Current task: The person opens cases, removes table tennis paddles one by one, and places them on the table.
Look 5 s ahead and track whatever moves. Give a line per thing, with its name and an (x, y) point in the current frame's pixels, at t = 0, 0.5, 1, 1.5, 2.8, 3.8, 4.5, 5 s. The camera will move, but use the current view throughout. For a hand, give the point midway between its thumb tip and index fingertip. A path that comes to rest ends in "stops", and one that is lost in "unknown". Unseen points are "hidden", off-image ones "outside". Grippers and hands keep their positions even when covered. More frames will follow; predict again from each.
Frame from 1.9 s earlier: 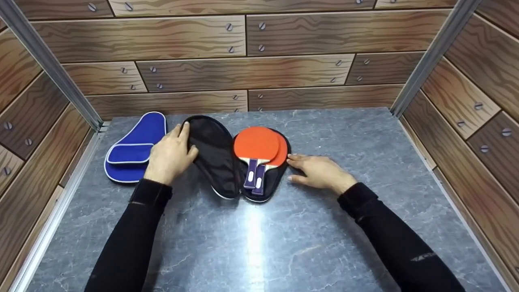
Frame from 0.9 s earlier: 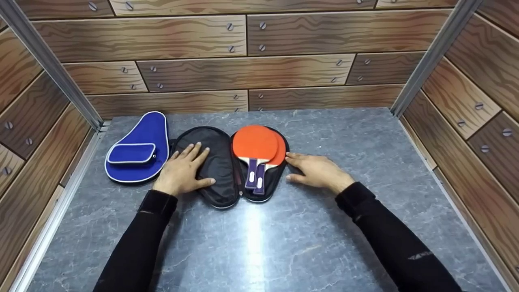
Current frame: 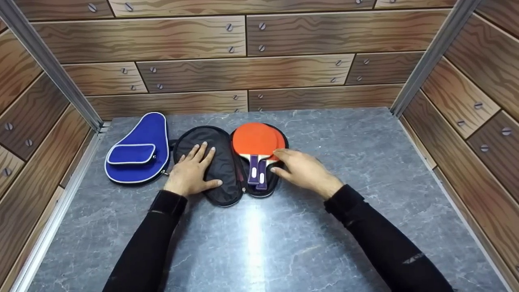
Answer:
red table tennis paddle with purple handle: (255, 145) (255, 145) (254, 142) (254, 141) (265, 138) (269, 135) (287, 128) (308, 121)
right hand: (280, 164) (266, 169) (259, 173) (258, 174) (286, 159) (293, 151) (311, 143) (331, 137)

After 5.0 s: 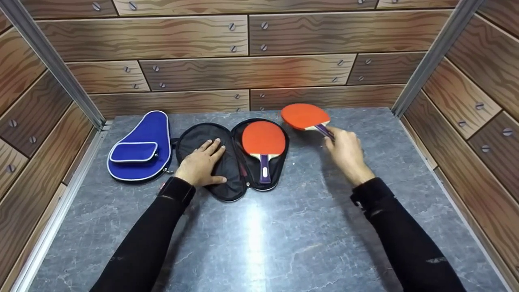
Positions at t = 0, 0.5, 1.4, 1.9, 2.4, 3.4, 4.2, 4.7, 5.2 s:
red table tennis paddle with purple handle: (310, 120) (329, 117) (358, 118) (370, 120) (376, 123) (376, 126) (379, 126) stops
right hand: (333, 137) (349, 134) (375, 135) (386, 136) (390, 138) (387, 147) (391, 150) (393, 149) (380, 139)

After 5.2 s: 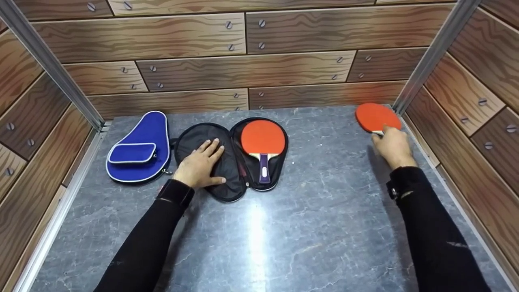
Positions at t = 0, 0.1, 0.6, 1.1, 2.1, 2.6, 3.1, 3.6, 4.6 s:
right hand: (381, 137) (377, 133) (353, 125) (331, 126) (295, 145) (283, 154) (274, 166) (266, 172) (269, 171)

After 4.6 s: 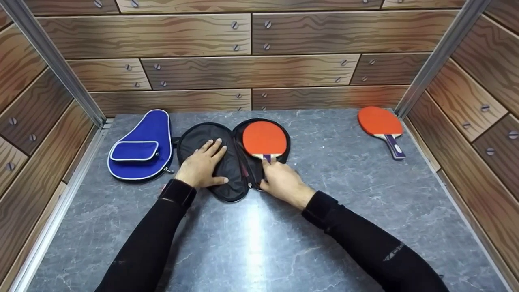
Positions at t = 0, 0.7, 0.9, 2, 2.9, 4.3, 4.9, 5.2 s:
red table tennis paddle with purple handle: (265, 144) (266, 142) (267, 142) (273, 137) (279, 133) (310, 122) (325, 122) (331, 124)
right hand: (271, 172) (277, 170) (279, 169) (290, 157) (304, 147) (332, 136) (344, 137) (348, 139)

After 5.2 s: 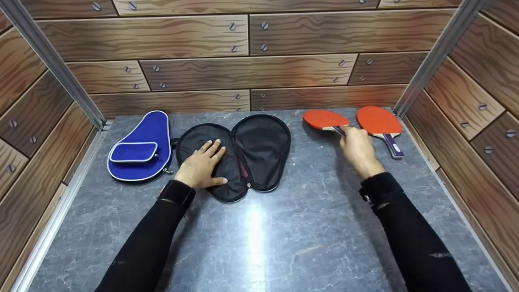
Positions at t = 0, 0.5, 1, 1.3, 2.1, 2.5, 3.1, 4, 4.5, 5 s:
right hand: (347, 139) (348, 145) (347, 146) (349, 146) (349, 153) (348, 154) (334, 141) (295, 153) (285, 168) (284, 172)

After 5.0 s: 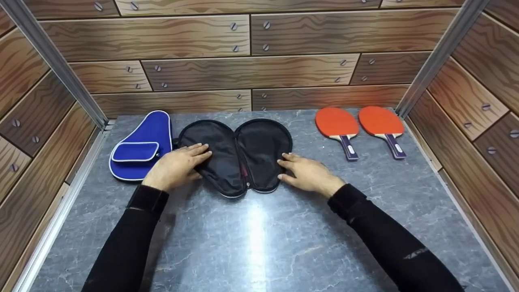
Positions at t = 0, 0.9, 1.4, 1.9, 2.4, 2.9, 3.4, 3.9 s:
left hand: (216, 168) (227, 146) (237, 147) (250, 150) (261, 157) (268, 162) (273, 171) (263, 179)
right hand: (285, 172) (281, 175) (276, 178) (272, 181) (272, 181) (289, 165) (296, 162) (296, 164)

